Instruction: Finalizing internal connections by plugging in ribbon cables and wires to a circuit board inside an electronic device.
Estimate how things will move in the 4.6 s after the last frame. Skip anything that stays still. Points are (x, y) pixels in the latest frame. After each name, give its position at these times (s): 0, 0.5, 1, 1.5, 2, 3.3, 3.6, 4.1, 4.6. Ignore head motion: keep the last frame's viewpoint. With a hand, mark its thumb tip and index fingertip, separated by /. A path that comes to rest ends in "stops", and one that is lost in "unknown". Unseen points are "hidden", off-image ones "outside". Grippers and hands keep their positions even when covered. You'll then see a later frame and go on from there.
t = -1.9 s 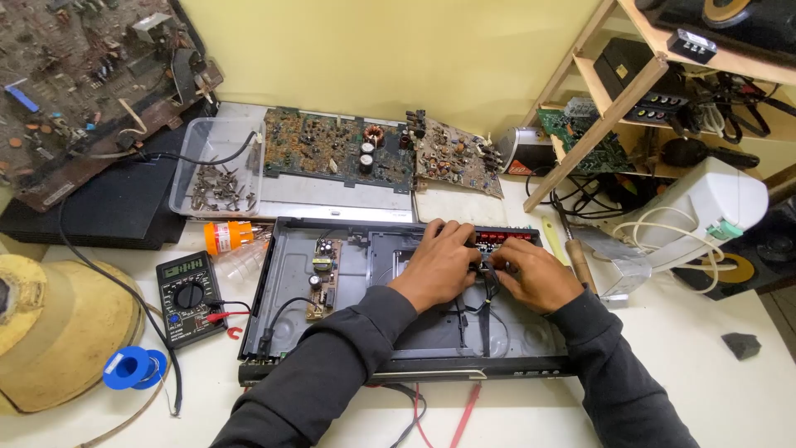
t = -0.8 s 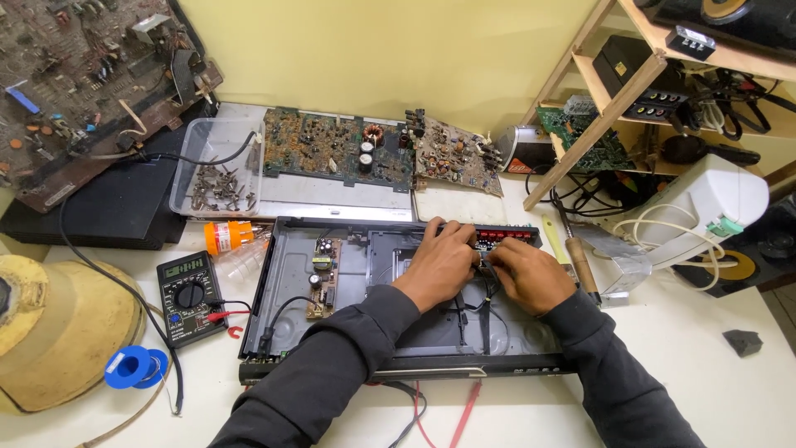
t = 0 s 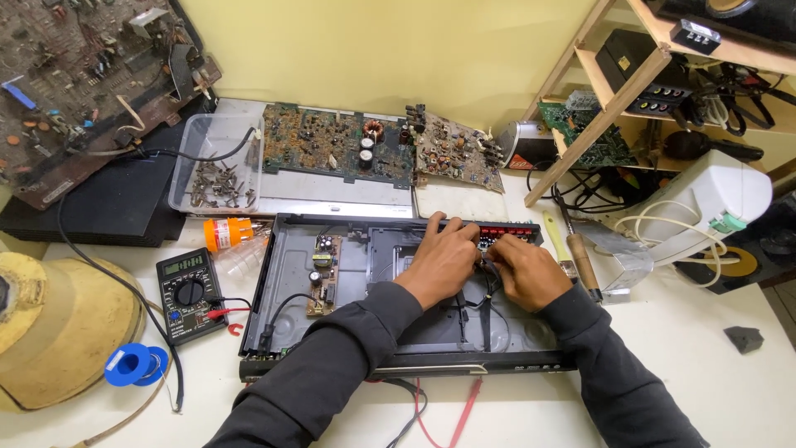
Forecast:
flat black ribbon cable: (490, 284) (491, 282) (490, 284) (490, 284) (490, 284) (502, 282) (502, 284) (502, 285) (509, 291)
left hand: (474, 260)/(469, 263) (475, 258)/(468, 261) (474, 257)/(471, 261) (473, 255)/(469, 260) (476, 254)/(472, 261) (471, 269)/(476, 258) (469, 263)/(475, 254) (471, 263)/(476, 255) (458, 230)/(472, 236)
right hand: (495, 264)/(493, 262) (496, 265)/(488, 259) (498, 261)/(491, 260) (498, 261)/(490, 261) (498, 261)/(492, 261) (515, 256)/(508, 252) (513, 261)/(509, 258) (513, 263)/(508, 258) (523, 295)/(513, 281)

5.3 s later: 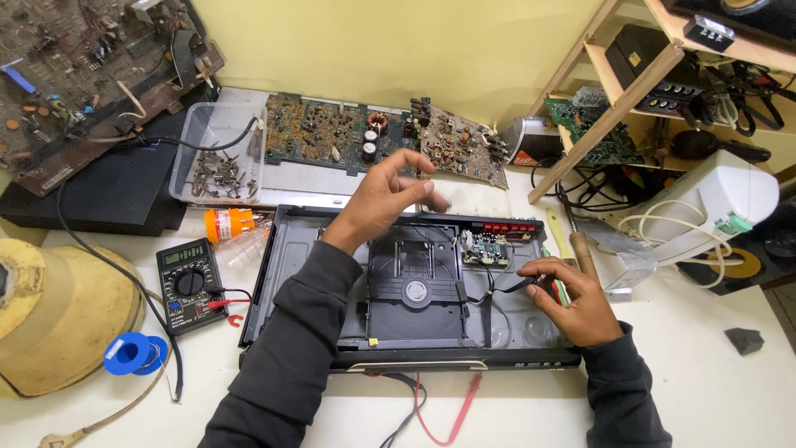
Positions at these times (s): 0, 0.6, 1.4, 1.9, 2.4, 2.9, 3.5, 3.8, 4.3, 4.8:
thin black wires with white connector: (430, 207) (438, 228) (449, 195) (447, 193) (447, 216) (437, 227) (444, 232) (458, 224) (463, 226) (465, 231)
left hand: (428, 189)/(437, 170) (425, 232)/(442, 219) (437, 198)/(444, 216) (435, 202)/(449, 214) (444, 223)/(450, 207) (429, 195)/(452, 179) (450, 266)/(462, 226) (457, 226)/(467, 215) (467, 227)/(467, 223) (471, 229)/(470, 229)
right hand: (528, 288)/(520, 271) (528, 286)/(521, 273) (515, 255)/(471, 227) (491, 252)/(489, 243) (481, 253)/(480, 264) (467, 236)/(461, 225) (487, 270)/(474, 257) (484, 275)/(471, 260) stops

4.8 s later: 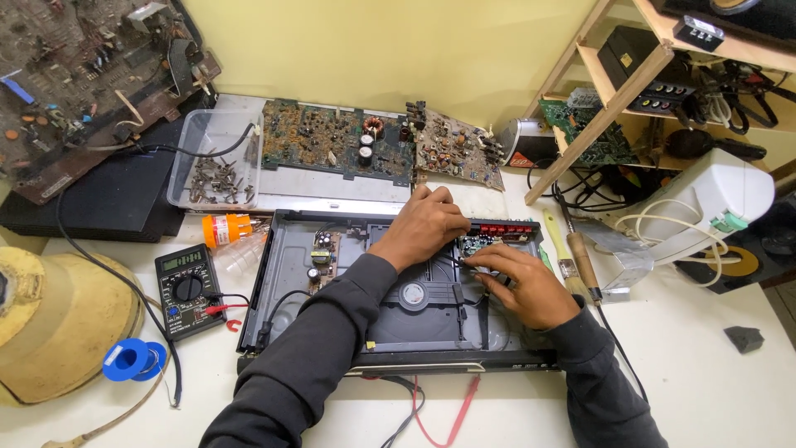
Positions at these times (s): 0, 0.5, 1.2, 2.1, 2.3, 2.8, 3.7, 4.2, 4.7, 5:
thin black wires with white connector: (460, 233) (458, 232) (457, 231) (462, 235) (462, 235) (461, 236) (465, 225) (464, 232) (467, 247) (466, 252)
left hand: (467, 231)/(465, 230) (464, 233)/(458, 230) (461, 235)/(459, 232) (463, 224)/(460, 236) (461, 224)/(460, 238) (463, 223)/(461, 238) (455, 230)/(462, 211) (453, 253)/(460, 249) (443, 262)/(461, 269) (440, 272)/(463, 275)
right hand: (476, 276)/(465, 266) (476, 276)/(466, 266) (476, 276)/(465, 266) (474, 275)/(465, 266) (474, 275)/(465, 266) (474, 275)/(465, 266) (472, 232)/(466, 226) (472, 235)/(466, 229) (469, 231)/(466, 230) (466, 229)/(465, 232)

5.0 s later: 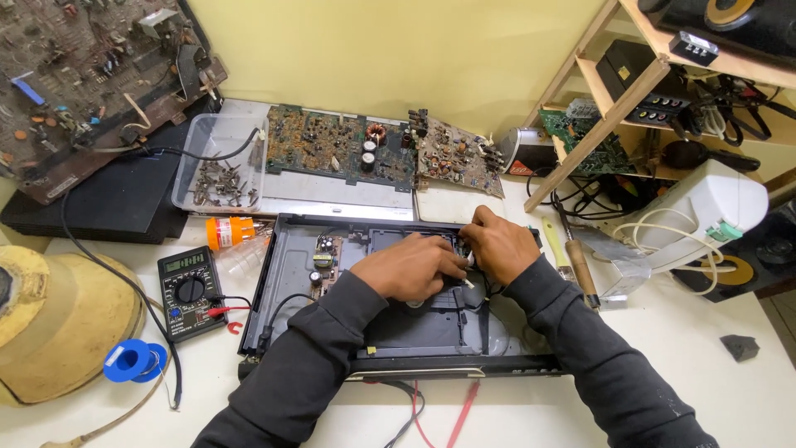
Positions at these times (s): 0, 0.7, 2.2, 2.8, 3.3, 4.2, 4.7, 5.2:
thin black wires with white connector: (466, 258) (466, 260) (466, 259) (466, 248) (453, 240) (463, 231) (459, 241) (457, 239)
left hand: (440, 276)/(463, 280) (441, 285)/(466, 278) (441, 282)/(465, 276) (439, 270)/(459, 261) (444, 246)/(452, 236) (446, 240)/(452, 233) (447, 247)/(449, 242) (447, 245)/(450, 241)
right hand: (467, 235)/(465, 237) (469, 233)/(469, 239) (461, 242)/(470, 246) (494, 250)/(471, 236) (461, 261)/(464, 256) (505, 247)/(485, 222) (478, 254)/(463, 234) (484, 272)/(476, 262)

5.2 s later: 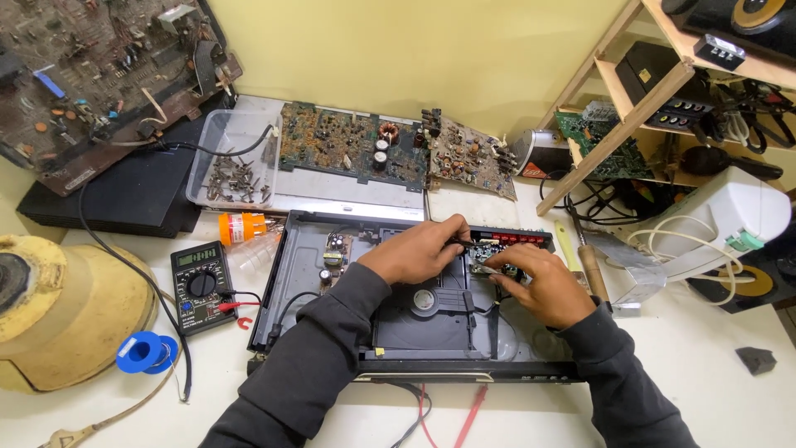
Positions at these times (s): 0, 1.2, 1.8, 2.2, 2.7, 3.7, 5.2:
left hand: (460, 248)/(462, 244) (471, 260)/(477, 231) (466, 252)/(475, 238) (472, 254)/(480, 239) (464, 247)/(470, 234) (463, 248)/(475, 232) (470, 250)/(470, 234)
right hand: (496, 276)/(488, 266) (491, 245)/(484, 234) (486, 256)/(471, 228) (489, 248)/(478, 240) (495, 247)/(485, 234) (489, 238)/(483, 235) (485, 244)/(487, 251)

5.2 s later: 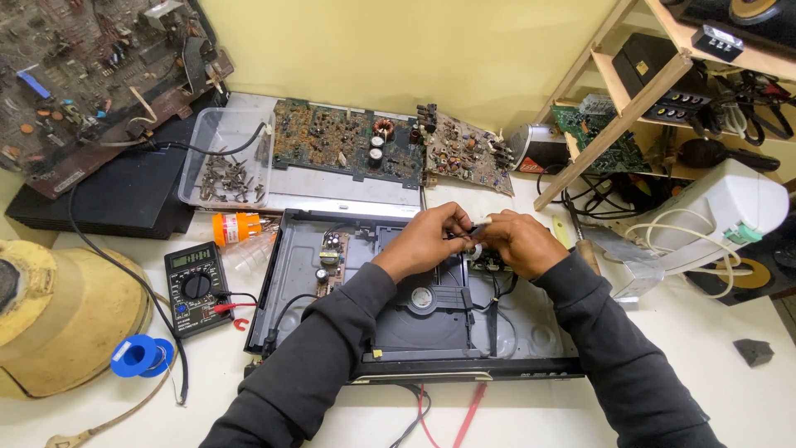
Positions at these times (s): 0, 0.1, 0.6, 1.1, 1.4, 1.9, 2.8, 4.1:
left hand: (467, 246)/(467, 229) (466, 246)/(465, 229) (469, 262)/(466, 237) (462, 241)/(461, 228) (460, 237)/(460, 227) (462, 236)/(460, 227) (462, 241)/(464, 233) (466, 247)/(470, 236)

